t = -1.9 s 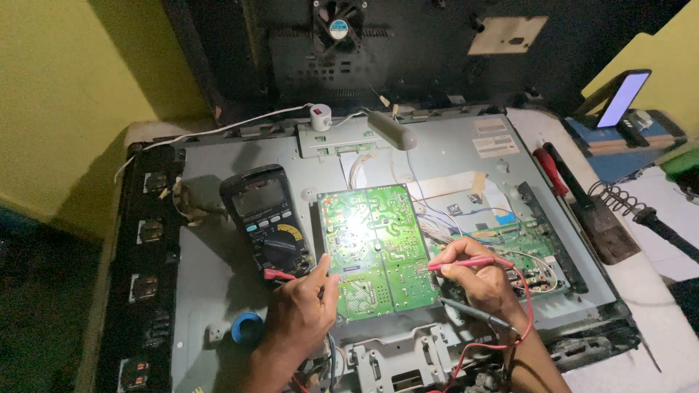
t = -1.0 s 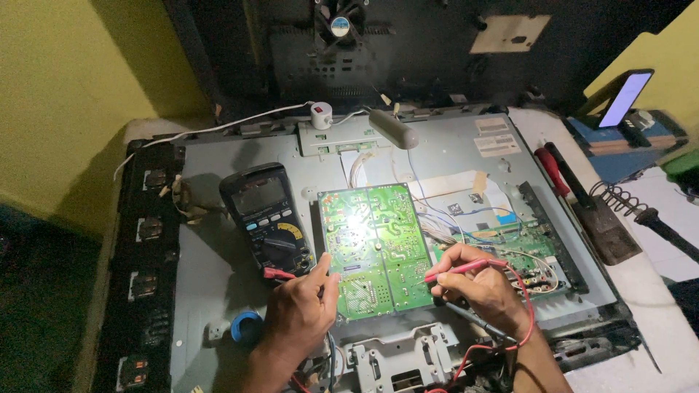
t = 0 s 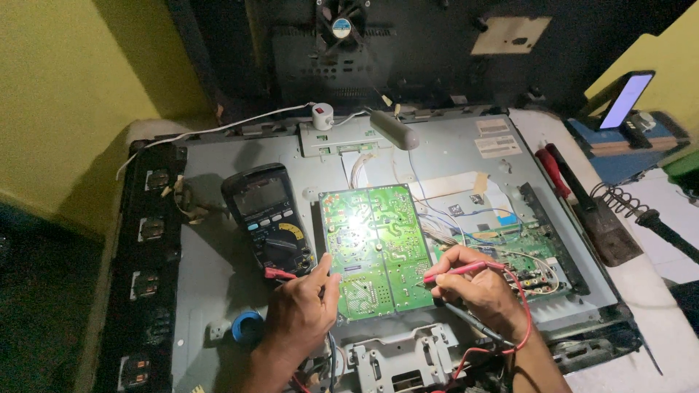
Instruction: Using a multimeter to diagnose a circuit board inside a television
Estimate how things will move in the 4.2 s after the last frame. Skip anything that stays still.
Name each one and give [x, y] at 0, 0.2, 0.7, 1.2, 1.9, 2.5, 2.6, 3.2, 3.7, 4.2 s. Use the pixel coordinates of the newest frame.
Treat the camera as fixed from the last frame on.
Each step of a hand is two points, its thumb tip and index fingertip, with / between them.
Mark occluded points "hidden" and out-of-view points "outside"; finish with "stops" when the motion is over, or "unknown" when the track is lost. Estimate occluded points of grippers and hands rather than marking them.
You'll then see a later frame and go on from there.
right hand: [436, 278]/[438, 278] [434, 278]/[436, 277] [435, 279]/[436, 277] [437, 280]/[439, 280] [432, 265]/[435, 263] [433, 273]/[434, 267] [431, 273]/[431, 267] stops

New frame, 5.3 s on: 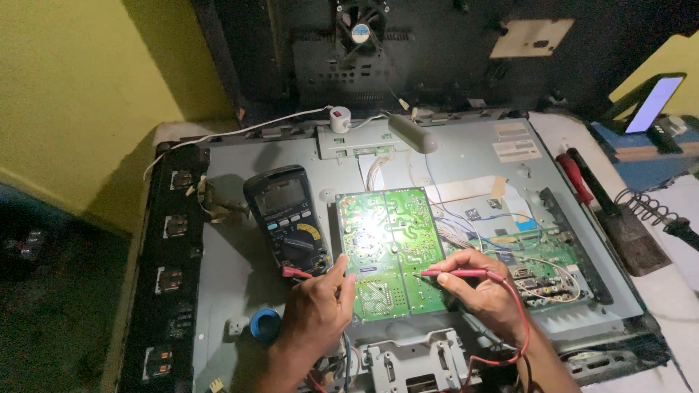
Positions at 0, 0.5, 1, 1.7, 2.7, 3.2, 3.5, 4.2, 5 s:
red multimeter probe: [457, 273] [440, 271] [482, 236] [468, 236] [453, 236] [457, 235] [455, 236] [452, 238] [503, 242]
black multimeter probe: [476, 325] [476, 325] [476, 325] [476, 325] [476, 325] [476, 325] [476, 325] [476, 325] [498, 306]
left hand: [355, 281]/[343, 253] [353, 280]/[343, 255] [353, 281]/[345, 255] [354, 281]/[344, 255] [354, 281]/[346, 255] [355, 279]/[348, 255] [357, 280]/[348, 255] [353, 282]/[347, 256] [468, 306]/[486, 290]
right hand: [440, 278]/[440, 273] [426, 280]/[429, 270] [465, 241]/[468, 234] [452, 240]/[452, 233] [433, 239]/[434, 233] [434, 238]/[436, 232] [434, 239]/[437, 232] [432, 239]/[435, 233] [485, 238]/[484, 234]

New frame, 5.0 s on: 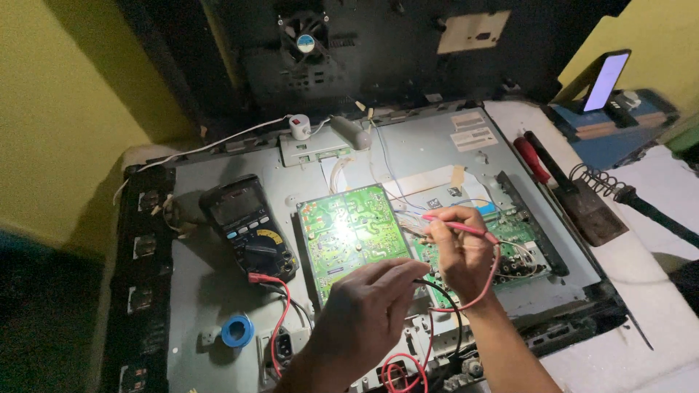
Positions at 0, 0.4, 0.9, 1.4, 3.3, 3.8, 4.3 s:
red multimeter probe: [454, 225] [528, 260] [497, 338] [460, 358] hidden hidden [545, 312]
black multimeter probe: [417, 281] [308, 344] [438, 270] [446, 257] [255, 264] hidden hidden
left hand: [411, 287]/[425, 270] [318, 360]/[322, 330] [441, 275]/[439, 263] [447, 257]/[444, 256] [286, 246]/[291, 228] unknown
right hand: [437, 223]/[437, 220] [509, 259]/[500, 250] [508, 311]/[483, 278] [514, 339]/[512, 344] unknown

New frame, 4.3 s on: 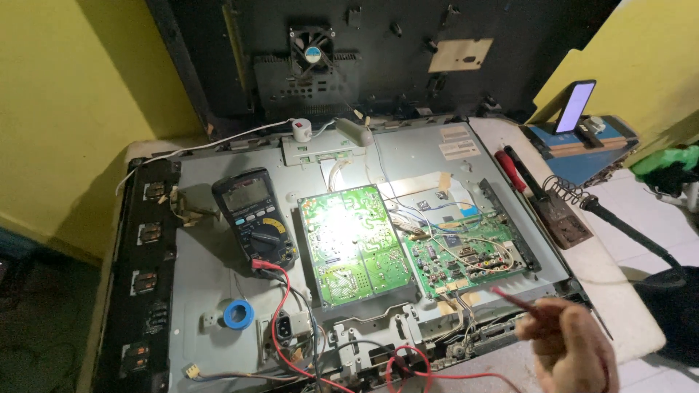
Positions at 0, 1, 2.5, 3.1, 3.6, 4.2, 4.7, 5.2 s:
red multimeter probe: [519, 302] [439, 284] [414, 293] [414, 293] [414, 293] [416, 291] [425, 301] [424, 303]
black multimeter probe: hidden hidden [480, 243] [418, 224] [414, 224] [415, 223] [420, 223] [412, 226]
left hand: outside [356, 126]/[356, 133] [385, 330]/[374, 342] [323, 275]/[307, 286] [417, 359]/[428, 326] [414, 342]/[427, 314] [416, 360]/[432, 338] [414, 365]/[430, 341]
right hand: [573, 313]/[543, 304] [445, 289]/[434, 283] [462, 251]/[447, 238] [397, 229]/[399, 224] [400, 227]/[401, 222] [401, 227]/[402, 223] [412, 224]/[412, 221] [400, 227]/[401, 226]

